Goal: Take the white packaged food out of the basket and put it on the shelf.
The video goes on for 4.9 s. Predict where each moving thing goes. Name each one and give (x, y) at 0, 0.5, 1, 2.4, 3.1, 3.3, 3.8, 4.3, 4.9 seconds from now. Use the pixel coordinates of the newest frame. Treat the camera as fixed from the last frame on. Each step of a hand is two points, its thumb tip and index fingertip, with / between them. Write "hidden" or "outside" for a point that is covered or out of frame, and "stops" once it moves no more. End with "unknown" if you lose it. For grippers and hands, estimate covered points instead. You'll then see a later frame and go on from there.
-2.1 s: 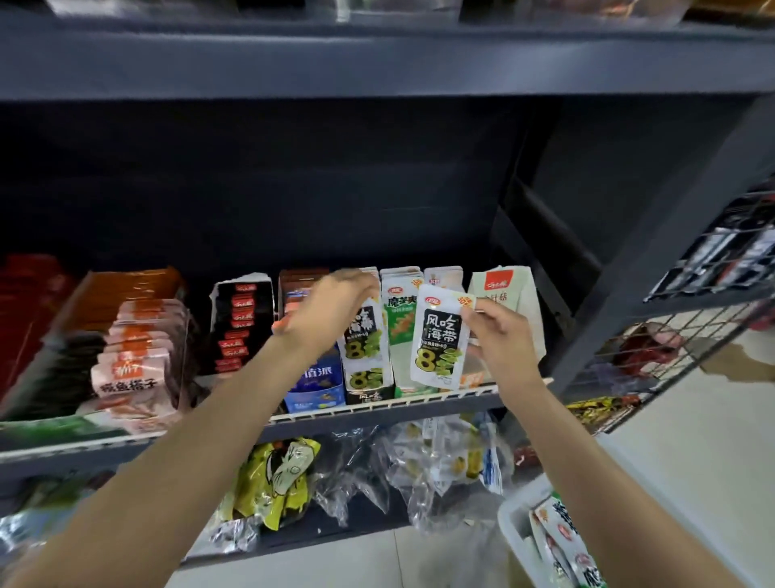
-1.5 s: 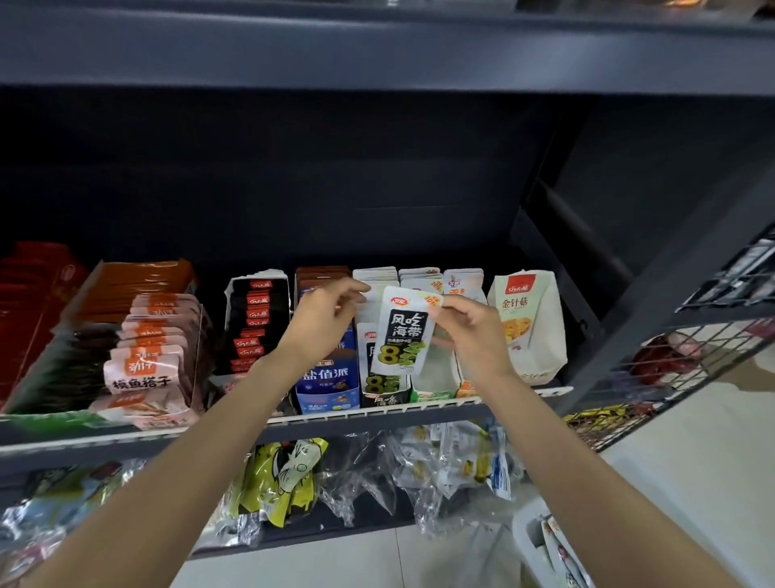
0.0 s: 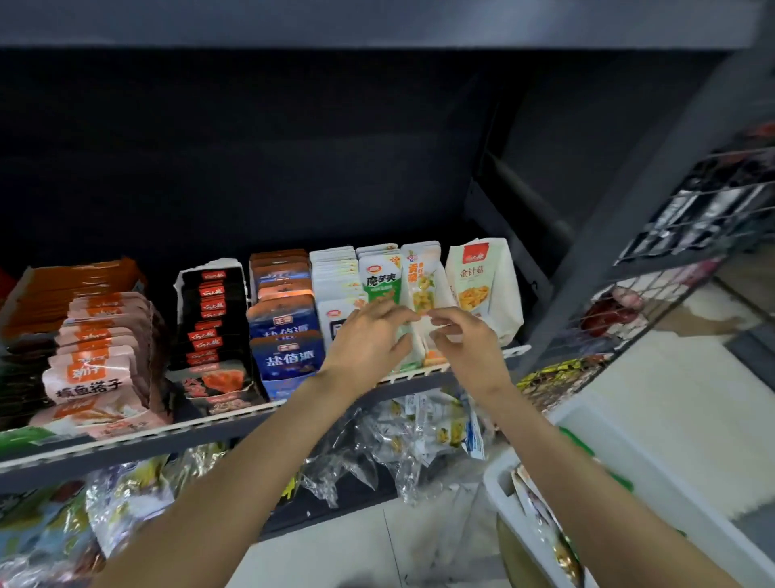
white seaweed snack packet: hidden outside outside outside (664, 479) (578, 398) (427, 316) (414, 314) (349, 328)
white seaweed snack packet: hidden hidden hidden outside (574, 446) (505, 388) (349, 313) (349, 340) hidden
left hand: (408, 331)/(418, 310) (591, 504)/(588, 485) (568, 541)/(583, 511) (586, 563)/(620, 560) (560, 400)/(555, 410) (490, 336)/(486, 347) (324, 275)/(341, 264) (327, 309)/(361, 291) (313, 302)/(329, 291)
right hand: (435, 330)/(427, 313) (648, 555)/(646, 528) outside/(641, 573) outside/(733, 585) (673, 451)/(669, 450) (590, 376)/(584, 391) (442, 299)/(445, 313) (434, 299)/(434, 310) (363, 319)/(371, 334)

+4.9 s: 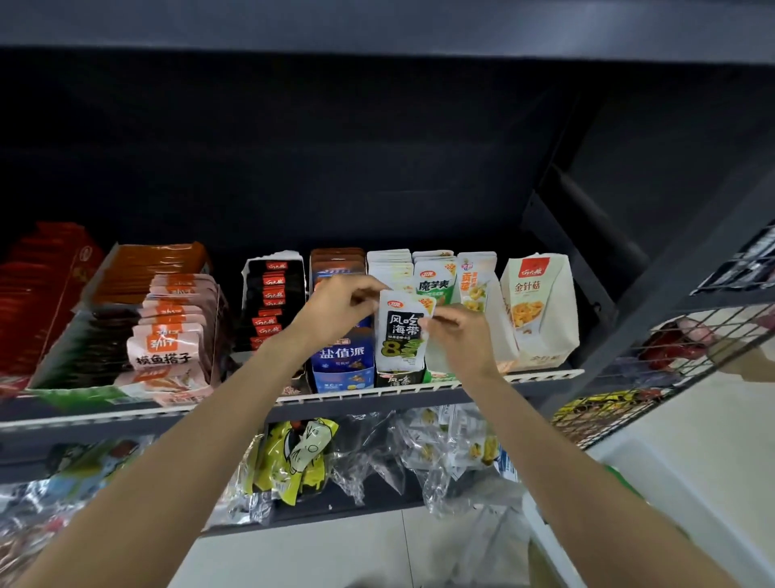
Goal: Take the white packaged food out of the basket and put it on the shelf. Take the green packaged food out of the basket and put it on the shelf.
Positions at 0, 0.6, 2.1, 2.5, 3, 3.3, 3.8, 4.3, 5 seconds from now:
green konjac snack packet: hidden hidden (605, 499) (574, 506) (564, 503) (595, 480) (534, 393) (446, 287) (427, 296)
green konjac snack packet: hidden hidden hidden hidden (589, 552) (629, 527) (596, 393) (517, 304) (463, 288)
left hand: (372, 302)/(389, 292) (390, 310)/(399, 289) (584, 524)/(594, 521) (581, 488)/(584, 481) (552, 476)/(559, 471) (575, 458)/(590, 447) (545, 331)/(538, 330) (444, 239)/(446, 242) (428, 258)/(438, 238)
right hand: (419, 324)/(426, 340) (416, 334)/(419, 334) (653, 573)/(655, 528) (627, 566)/(644, 522) (611, 558)/(604, 542) (656, 509)/(659, 513) (624, 358)/(625, 369) (549, 280)/(545, 269) (483, 257)/(479, 251)

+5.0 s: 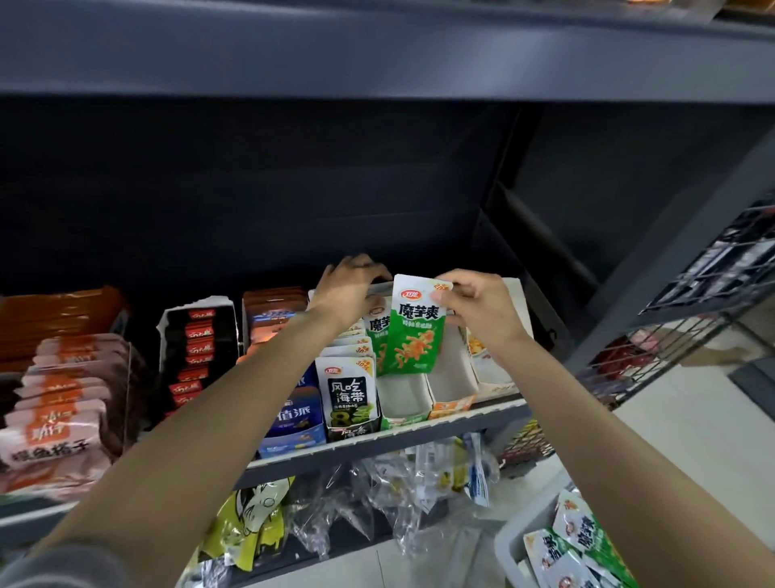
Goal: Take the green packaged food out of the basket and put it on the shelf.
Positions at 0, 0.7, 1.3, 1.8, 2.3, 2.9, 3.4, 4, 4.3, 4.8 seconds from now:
green konjac snack packet: (415, 325) (389, 335) (397, 349) stops
green konjac snack packet: (591, 533) (591, 533) (591, 533) (591, 533) (599, 543) (561, 545) (559, 538) (568, 520) (537, 443) (393, 312)
green konjac snack packet: hidden hidden hidden hidden outside (631, 574) outside (634, 566) (585, 456) (471, 334)
left hand: (376, 293)/(386, 270) (363, 289)/(372, 273) (560, 441)/(565, 431) (584, 558)/(583, 512) (592, 528)/(563, 503) (539, 519)/(550, 522) (543, 518)/(545, 518) (551, 497)/(560, 496) (533, 425)/(534, 420) (368, 282)/(373, 279)
right hand: (433, 294)/(428, 287) (400, 305)/(401, 291) (579, 469)/(573, 464) outside/(643, 544) outside/(646, 572) outside/(636, 548) outside/(629, 572) (656, 530)/(667, 554) (615, 433)/(629, 449) (502, 310)/(496, 302)

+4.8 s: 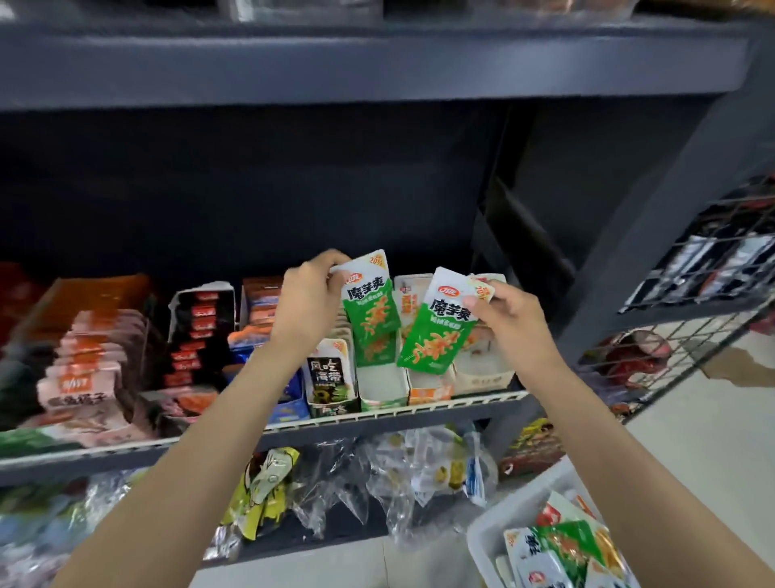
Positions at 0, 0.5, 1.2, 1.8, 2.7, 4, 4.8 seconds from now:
green konjac snack packet: (368, 298) (371, 329) hidden hidden hidden hidden hidden
green konjac snack packet: (442, 323) (413, 315) (378, 336) (377, 343) stops
green konjac snack packet: (536, 560) (536, 560) (536, 560) (536, 560) outside (420, 366) (372, 305)
green konjac snack packet: hidden hidden hidden hidden outside (522, 423) (447, 329)
left hand: (340, 269)/(347, 266) (358, 297)/(367, 289) (350, 307)/(359, 292) (499, 400)/(509, 388) outside/(545, 543) (407, 352)/(402, 333) (355, 285)/(361, 283)
right hand: (464, 298)/(459, 291) (432, 298)/(427, 292) (384, 309)/(389, 301) (524, 420)/(521, 403) outside (547, 394)/(546, 399) (473, 302)/(468, 296)

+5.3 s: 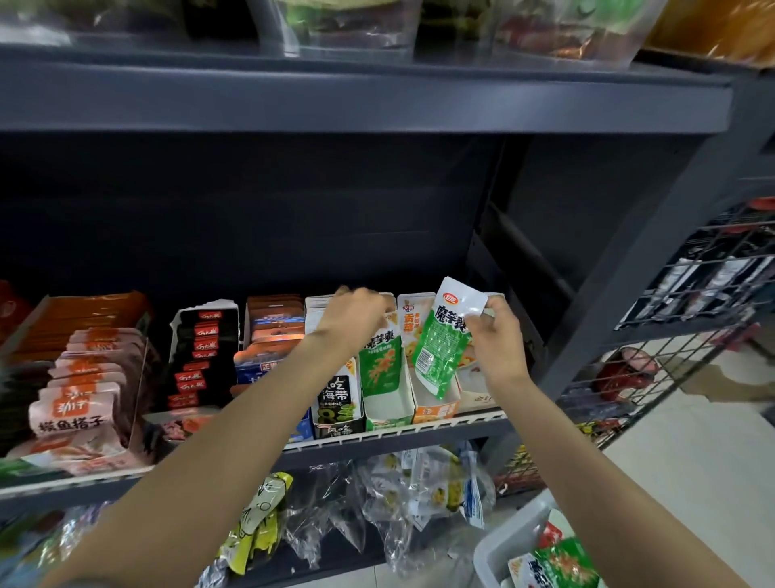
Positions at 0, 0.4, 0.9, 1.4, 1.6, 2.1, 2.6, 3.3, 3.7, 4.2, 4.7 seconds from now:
green konjac snack packet: (383, 337) (381, 369) (377, 375) (377, 375) (377, 375) hidden hidden hidden hidden hidden hidden
green konjac snack packet: (447, 337) (441, 340) (395, 341) (408, 326) (409, 327) (380, 352) (391, 381) stops
green konjac snack packet: (557, 567) (557, 567) (557, 567) (557, 567) (557, 567) (557, 567) (557, 567) (557, 567) (559, 569) (550, 560) (501, 491)
green konjac snack packet: outside outside outside outside outside outside outside outside outside outside (589, 536)
left hand: (380, 313)/(387, 305) (397, 295)/(397, 297) (374, 306)/(389, 296) (361, 337)/(351, 333) (371, 327)/(370, 327) (345, 311)/(364, 306) (405, 350)/(413, 338) outside/(548, 557) (529, 579)/(541, 547) (535, 530)/(538, 526) (485, 454)/(484, 444)
right hand: (468, 316)/(467, 313) (461, 320)/(459, 316) (402, 326)/(409, 282) (432, 301)/(437, 308) (433, 305)/(438, 311) (400, 322)/(395, 328) (445, 355)/(437, 346) outside outside outside (616, 494)/(607, 491)

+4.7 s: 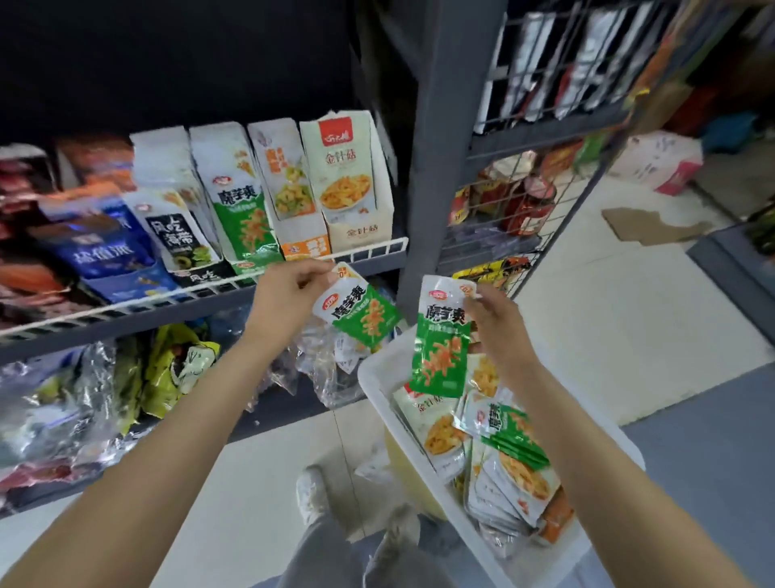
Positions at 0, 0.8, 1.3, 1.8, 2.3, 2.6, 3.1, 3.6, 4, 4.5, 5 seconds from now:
green konjac snack packet: (356, 307) (215, 183) (225, 205) hidden hidden hidden hidden hidden hidden hidden hidden
green konjac snack packet: (442, 336) (274, 176) (252, 165) (234, 204) (249, 229) (249, 229) (249, 229) (249, 229) (249, 229) (249, 229) hidden
green konjac snack packet: (509, 430) hidden hidden hidden hidden hidden (503, 410) (518, 411) (549, 412) (512, 365) (284, 188)
green konjac snack packet: hidden hidden hidden hidden hidden hidden hidden (479, 417) (491, 417) (441, 338) (245, 194)
left hand: (331, 272)/(335, 266) (207, 122)/(218, 125) (204, 140)/(214, 139) (186, 159)/(195, 142) (241, 170)/(251, 157) (373, 268)/(378, 268) (440, 411)/(446, 373) (453, 396)/(457, 382) (482, 415)/(467, 405) (425, 323)/(428, 320) (201, 160)/(211, 146)
right hand: (462, 294)/(456, 294) (294, 134)/(290, 148) (273, 136)/(271, 149) (234, 160)/(239, 159) (290, 193)/(281, 181) (425, 302)/(415, 295) (486, 429)/(502, 397) (518, 401)/(520, 403) (550, 404)/(555, 388) (529, 343)/(529, 353) (365, 194)/(361, 190)

